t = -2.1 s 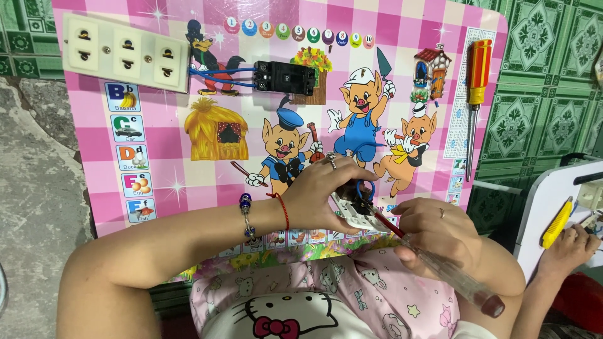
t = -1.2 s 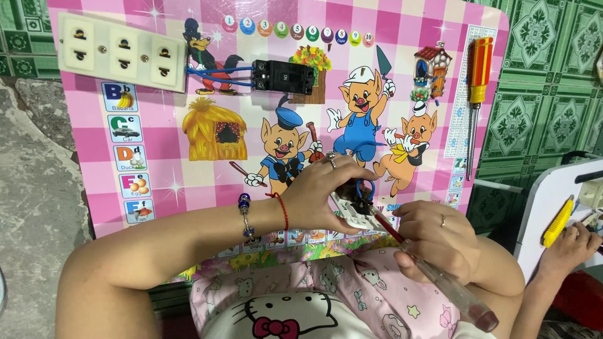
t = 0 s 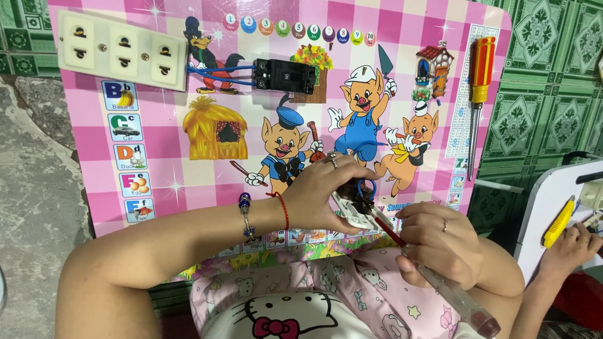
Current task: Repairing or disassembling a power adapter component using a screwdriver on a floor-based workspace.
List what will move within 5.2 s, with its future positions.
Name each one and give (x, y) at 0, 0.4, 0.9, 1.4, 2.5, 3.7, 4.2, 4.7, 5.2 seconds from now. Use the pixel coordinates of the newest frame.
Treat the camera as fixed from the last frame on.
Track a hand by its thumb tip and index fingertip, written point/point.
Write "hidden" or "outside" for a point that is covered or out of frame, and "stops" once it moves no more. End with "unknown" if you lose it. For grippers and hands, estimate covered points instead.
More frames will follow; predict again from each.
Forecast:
clear-handled screwdriver with red shaft: (432, 273) (429, 275) (432, 272) (441, 261) (431, 250) (429, 255) (420, 265) (434, 256) (435, 261)
right hand: (396, 258)/(410, 254) (392, 251)/(404, 251) (394, 256)/(409, 254) (399, 247)/(422, 239) (385, 255)/(398, 222) (414, 272)/(412, 233) (437, 316)/(405, 235) (484, 299)/(418, 242) (495, 314)/(415, 245)

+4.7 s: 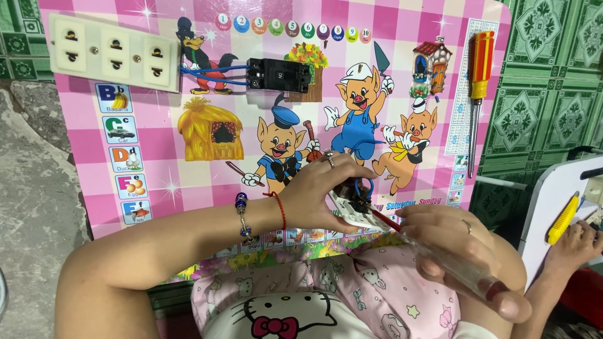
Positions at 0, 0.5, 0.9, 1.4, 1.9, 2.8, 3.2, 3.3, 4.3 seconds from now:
clear-handled screwdriver with red shaft: (432, 253) (432, 258) (421, 262) (415, 263) (418, 262) (393, 242) (396, 229) (412, 227) (426, 265)
right hand: (482, 297)/(416, 240) (492, 311)/(412, 243) (488, 315)/(416, 246) (407, 287)/(433, 257) (465, 309)/(411, 243) (414, 282)/(410, 235) (440, 254)/(394, 214) (414, 244)/(407, 212) (480, 314)/(417, 254)

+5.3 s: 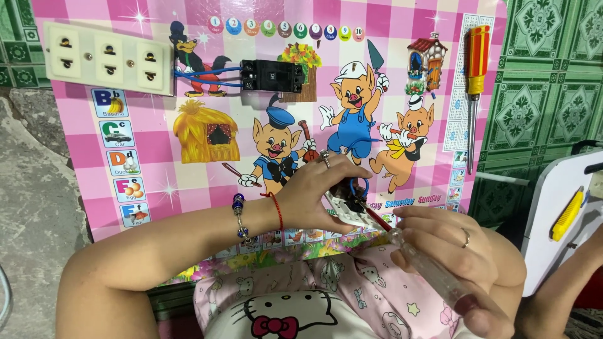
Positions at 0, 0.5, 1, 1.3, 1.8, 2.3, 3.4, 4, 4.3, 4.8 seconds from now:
clear-handled screwdriver with red shaft: (418, 259) (431, 259) (426, 265) (421, 266) (414, 272) (414, 272) (415, 270) (430, 272) (436, 265) (427, 262)
right hand: (436, 299)/(410, 242) (493, 310)/(411, 243) (408, 270)/(417, 246) (459, 309)/(420, 261) (402, 280)/(411, 269) (403, 283)/(417, 271) (397, 274)/(415, 257) (411, 284)/(416, 252) (415, 269)/(429, 250) (425, 283)/(413, 249)

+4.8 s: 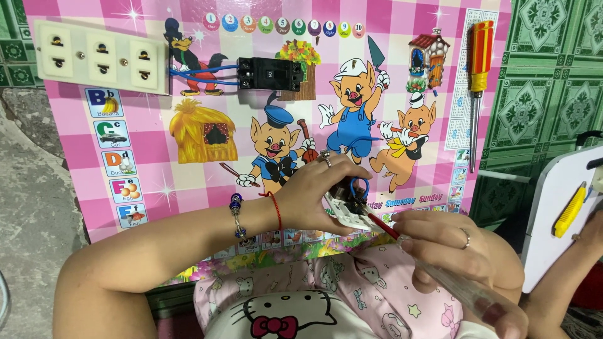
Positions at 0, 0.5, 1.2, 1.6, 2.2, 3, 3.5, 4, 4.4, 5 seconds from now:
clear-handled screwdriver with red shaft: (427, 262) (408, 271) (415, 266) (414, 269) (411, 268) stops
right hand: (425, 283)/(412, 249) (394, 276)/(406, 258) (386, 263)/(414, 244) (385, 268)/(410, 247) (384, 263)/(408, 249) (427, 310)/(388, 250) (377, 262)/(401, 248) (381, 261)/(403, 242) (392, 288)/(402, 245) (389, 283)/(404, 253)

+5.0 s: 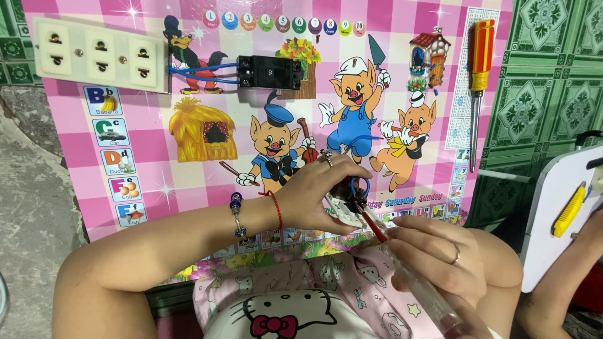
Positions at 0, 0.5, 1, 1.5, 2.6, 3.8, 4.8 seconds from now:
clear-handled screwdriver with red shaft: (407, 268) (406, 267) (406, 267) (405, 268) (403, 269) (433, 264) (421, 259)
right hand: (389, 284)/(404, 254) (389, 284)/(411, 259) (389, 282)/(410, 257) (387, 281)/(410, 256) (386, 274)/(409, 257) (411, 270)/(412, 239) (389, 274)/(413, 241)

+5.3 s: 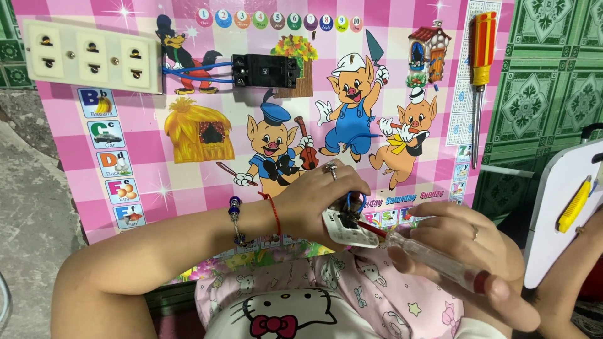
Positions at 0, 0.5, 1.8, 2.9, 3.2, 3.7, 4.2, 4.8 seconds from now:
clear-handled screwdriver with red shaft: (421, 252) (409, 278) (397, 272) (422, 276) (421, 276) (421, 275) (416, 276) (419, 272)
right hand: (429, 273)/(416, 242) (429, 312)/(406, 270) (380, 282)/(404, 266) (409, 297)/(432, 265) (407, 301)/(431, 263) (411, 303)/(434, 266) (405, 304)/(425, 265) (407, 285)/(421, 268)

